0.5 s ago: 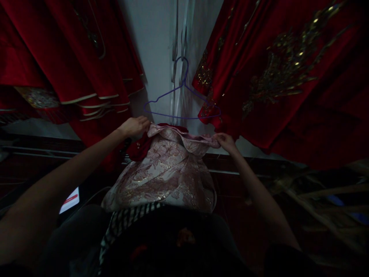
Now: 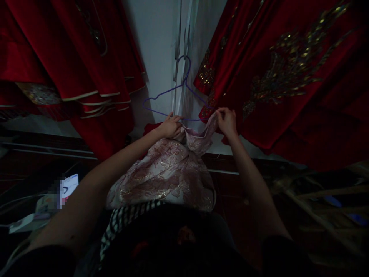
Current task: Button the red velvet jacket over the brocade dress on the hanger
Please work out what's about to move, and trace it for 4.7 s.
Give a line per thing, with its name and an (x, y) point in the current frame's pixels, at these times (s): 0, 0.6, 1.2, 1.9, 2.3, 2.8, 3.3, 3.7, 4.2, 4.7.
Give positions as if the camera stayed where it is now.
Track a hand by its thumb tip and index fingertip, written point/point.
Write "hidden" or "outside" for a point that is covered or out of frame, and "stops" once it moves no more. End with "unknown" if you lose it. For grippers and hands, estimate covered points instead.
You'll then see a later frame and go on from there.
red velvet jacket: (151, 129) (151, 129) (151, 129) (151, 129) (151, 129) (151, 129) (151, 129) (145, 140) (137, 126) (160, 118)
pink brocade dress: (170, 169) (168, 171) (169, 168) (171, 163) (171, 163) (171, 162) (173, 162) (174, 160) (174, 160) (171, 162)
left hand: (180, 130)/(180, 128) (178, 133)/(180, 131) (170, 119)/(170, 120) (140, 114)/(142, 113) (139, 113)/(139, 113) (142, 108)/(142, 108) (147, 95)/(151, 100) (147, 137)/(142, 135) (136, 99)/(135, 103) (168, 85)/(166, 89)
right hand: (218, 111)/(217, 112) (227, 111)/(227, 112) (216, 99)/(215, 101) (214, 99)/(214, 101) (214, 99)/(214, 102) (214, 99)/(214, 101) (211, 101)/(211, 104) stops

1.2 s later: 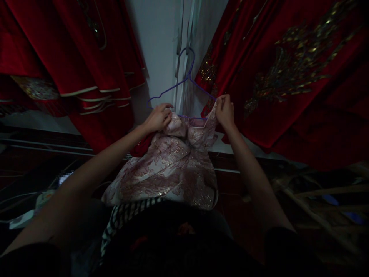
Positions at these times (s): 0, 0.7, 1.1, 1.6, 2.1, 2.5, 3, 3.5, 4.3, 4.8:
red velvet jacket: (142, 146) (142, 146) (142, 146) (142, 146) (142, 146) (146, 137) (138, 122) (163, 114) (167, 110) (174, 111)
pink brocade dress: (171, 165) (172, 161) (172, 161) (173, 160) (174, 160) (176, 158) (176, 158) (173, 160) (167, 164) (167, 164)
purple wire hanger: (187, 90) (190, 88) (189, 88) (189, 88) (188, 89) (188, 88) (187, 88) (186, 85) (182, 81) (182, 81)
left hand: (171, 116)/(171, 117) (140, 111)/(142, 110) (140, 109)/(140, 110) (142, 105)/(143, 105) (148, 91)/(152, 96) (148, 135)/(143, 132) (137, 96)/(136, 99) (170, 81)/(168, 85) (163, 98)/(163, 104) (168, 103)/(167, 104)
right hand: (219, 97)/(217, 98) (216, 97)/(217, 98) (216, 97)/(216, 99) (216, 96)/(216, 99) (213, 98)/(213, 101) stops

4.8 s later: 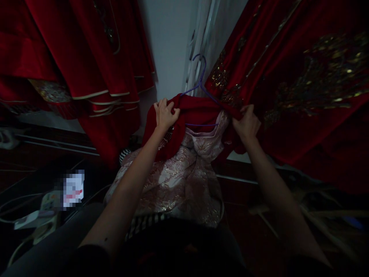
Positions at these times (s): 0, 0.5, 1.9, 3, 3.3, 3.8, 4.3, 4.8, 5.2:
red velvet jacket: (184, 119) (189, 122) (191, 123) (193, 125) stops
left hand: (177, 109)/(176, 109) (186, 116)/(184, 113) (191, 133)/(194, 129) (192, 130)/(193, 131) (192, 128)/(193, 127) (195, 130)/(192, 130) (193, 131)/(191, 131) (194, 129)/(195, 129) (202, 161)/(201, 153)
right hand: (232, 117)/(239, 110) (217, 113)/(216, 121) (194, 129)/(196, 127) (195, 129)/(196, 123) (196, 127)/(197, 123) (196, 127)/(197, 123) (195, 129)/(197, 123) (195, 130)/(199, 122) (200, 137)/(202, 128)

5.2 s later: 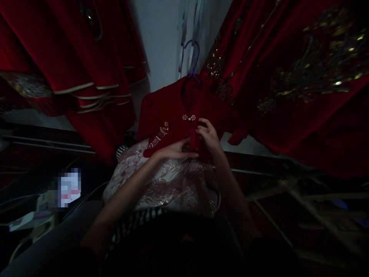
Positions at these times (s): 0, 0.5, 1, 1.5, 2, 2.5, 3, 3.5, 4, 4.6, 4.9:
left hand: (197, 154)/(197, 146) (186, 135)/(182, 132) (170, 134)/(167, 132) (170, 132)/(167, 127) (169, 130)/(168, 127) (169, 129)/(168, 127) (164, 150)/(162, 144) (165, 150)/(164, 147) (177, 149)/(177, 147) stops
right hand: (195, 129)/(198, 121) (191, 133)/(192, 130) (174, 139)/(180, 133) (170, 132)/(176, 127) (172, 129)/(176, 124) (174, 126)/(175, 123) (185, 143)/(185, 141) (182, 153)/(185, 149) (178, 146)/(182, 143) (177, 146)/(178, 143) (178, 145)/(178, 142)

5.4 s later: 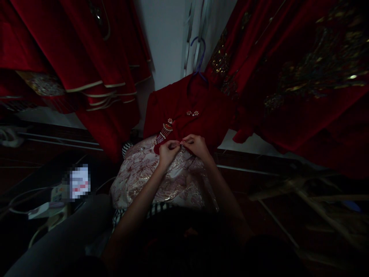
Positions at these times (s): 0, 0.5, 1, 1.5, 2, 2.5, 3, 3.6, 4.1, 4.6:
red velvet jacket: (190, 115) (190, 116) (190, 116) (190, 116) (191, 116) (191, 117) (192, 118) (193, 121) (192, 100) (186, 107)
left hand: (179, 146)/(179, 143) (183, 149)/(180, 144) (183, 147)/(182, 144) (183, 147)/(181, 146) (176, 126)/(175, 126) (182, 124)/(182, 126) (194, 117)/(193, 115) (196, 115)/(198, 112) (161, 95)/(155, 79) (148, 102)/(144, 104)
right hand: (181, 143)/(182, 141) (179, 144)/(183, 141) (189, 140)/(190, 138) (184, 147)/(185, 144) (194, 151)/(195, 147) (196, 154)/(195, 149) (203, 157)/(202, 152) (201, 101)/(198, 97) (215, 99)/(222, 98) (220, 92)/(222, 103)

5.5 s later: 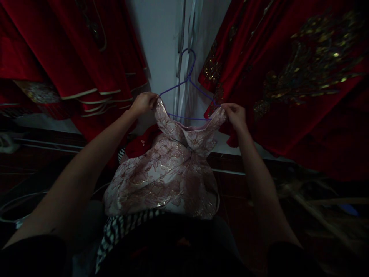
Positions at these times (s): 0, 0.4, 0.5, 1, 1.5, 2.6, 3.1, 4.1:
left hand: (157, 99)/(156, 102) (143, 109)/(144, 106) (148, 108)/(148, 102) (157, 127)/(158, 127) (185, 130)/(186, 130) (182, 128)/(182, 129) (183, 117)/(184, 119) (145, 112)/(144, 110)
right hand: (225, 105)/(223, 105) (222, 125)/(221, 125) (216, 126)/(215, 127) (215, 127)/(214, 128) (232, 116)/(230, 117) (244, 107)/(242, 108) (223, 98)/(221, 98) (220, 97)/(223, 97)

